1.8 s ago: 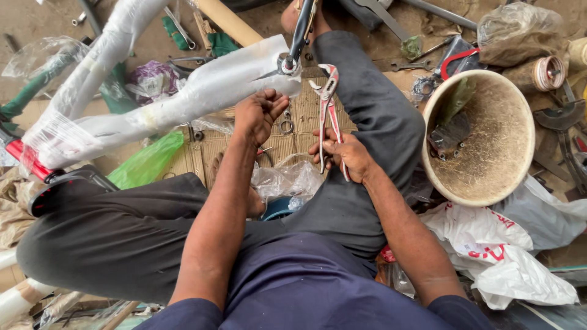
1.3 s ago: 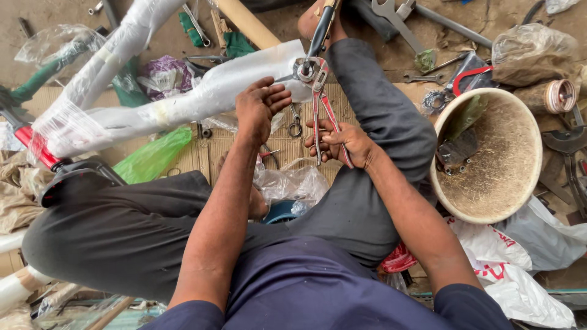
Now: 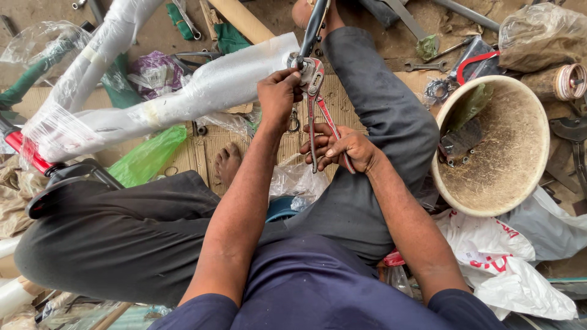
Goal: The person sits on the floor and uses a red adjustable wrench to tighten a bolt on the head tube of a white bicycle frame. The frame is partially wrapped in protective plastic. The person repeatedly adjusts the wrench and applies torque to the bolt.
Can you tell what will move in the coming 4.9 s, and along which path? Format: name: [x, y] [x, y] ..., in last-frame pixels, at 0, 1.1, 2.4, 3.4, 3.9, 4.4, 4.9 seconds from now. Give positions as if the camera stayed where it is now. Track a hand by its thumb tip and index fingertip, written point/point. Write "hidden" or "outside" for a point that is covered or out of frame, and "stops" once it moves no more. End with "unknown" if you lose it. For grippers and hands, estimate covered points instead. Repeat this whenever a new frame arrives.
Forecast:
red-handled adjustable pliers wrench: [317, 103] [315, 98] [300, 109] [315, 114] [294, 124] [322, 108] [329, 118]
round threaded metal bolt fitting: [302, 65] [298, 70] [302, 75] [303, 83] [308, 86] [314, 76] [306, 87]
left hand: [294, 72]/[297, 68] [288, 71]/[295, 86] [319, 95]/[312, 113] [333, 96]/[327, 112] [316, 110]/[299, 121] [342, 93]/[330, 113] [336, 94]/[334, 118]
right hand: [331, 152]/[305, 129] [329, 119]/[313, 129] [289, 143]/[283, 146] [327, 140]/[316, 149] [271, 142]/[266, 141] [318, 150]/[318, 149] [343, 144]/[335, 158]

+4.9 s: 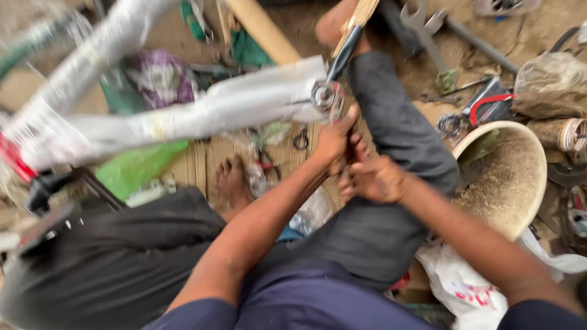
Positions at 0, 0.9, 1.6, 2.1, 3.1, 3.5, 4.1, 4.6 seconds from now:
red-handled adjustable pliers wrench: [343, 133] [349, 130] [338, 134] [335, 128] [317, 112] [318, 109] [310, 108] [312, 111]
white plastic-wrapped bicycle frame: [156, 126] [156, 126] [156, 126] [156, 126] [172, 96] [176, 96] [151, 103] [151, 104]
round threaded metal bolt fitting: [324, 95] [326, 92] [332, 94] [326, 91] hidden hidden [331, 70] [335, 71]
left hand: [355, 108]/[349, 134] [363, 102]/[358, 127] [360, 112]/[350, 132] [360, 118]/[342, 138] [330, 60]/[314, 59] [320, 55]/[305, 56] [313, 56]/[309, 47] [314, 62]/[309, 58]
right hand: [354, 162]/[342, 175] [355, 168]/[348, 169] [342, 161]/[329, 169] [329, 176]/[324, 178] [303, 133]/[283, 125] [297, 134]/[282, 126] [288, 136]/[276, 119] [291, 146]/[285, 116]

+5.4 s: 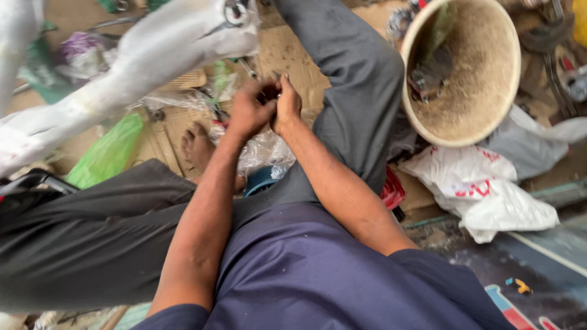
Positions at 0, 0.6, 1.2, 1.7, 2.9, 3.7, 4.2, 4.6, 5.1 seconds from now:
red-handled adjustable pliers wrench: [253, 89] [259, 107] [253, 98] stops
white plastic-wrapped bicycle frame: [92, 101] [92, 101] [92, 101] [96, 88] stops
small metal lock ring: hidden [466, 74] [288, 57] outside [249, 4] stops
left hand: [273, 98]/[271, 84] [254, 92]/[253, 83] [261, 54]/[251, 46] [253, 23]/outside [235, 1]/[233, 7] outside/[235, 9] stops
right hand: [287, 75]/[273, 84] [452, 65]/[460, 58] [279, 59]/[275, 56] [271, 4]/outside [251, 20]/outside [246, 21]/outside [244, 15]/outside [250, 14]/outside [242, 15]/outside

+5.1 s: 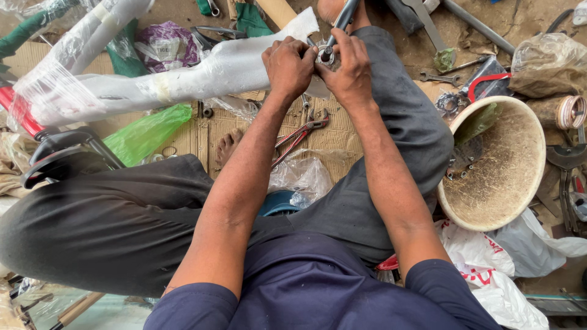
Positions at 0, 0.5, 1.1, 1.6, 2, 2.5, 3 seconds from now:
left hand: [316, 49]/[309, 57] [315, 47]/[307, 53] [316, 44]/[307, 50] [312, 38]/[306, 55] [308, 38]/[308, 57] [318, 36]/[308, 55] [327, 57]/[331, 51]
right hand: [313, 64]/[332, 29] [316, 61]/[320, 33] [320, 62]/[328, 30] [330, 69]/[318, 34] [346, 53]/[339, 26] [362, 64]/[349, 31] [340, 88]/[339, 78]

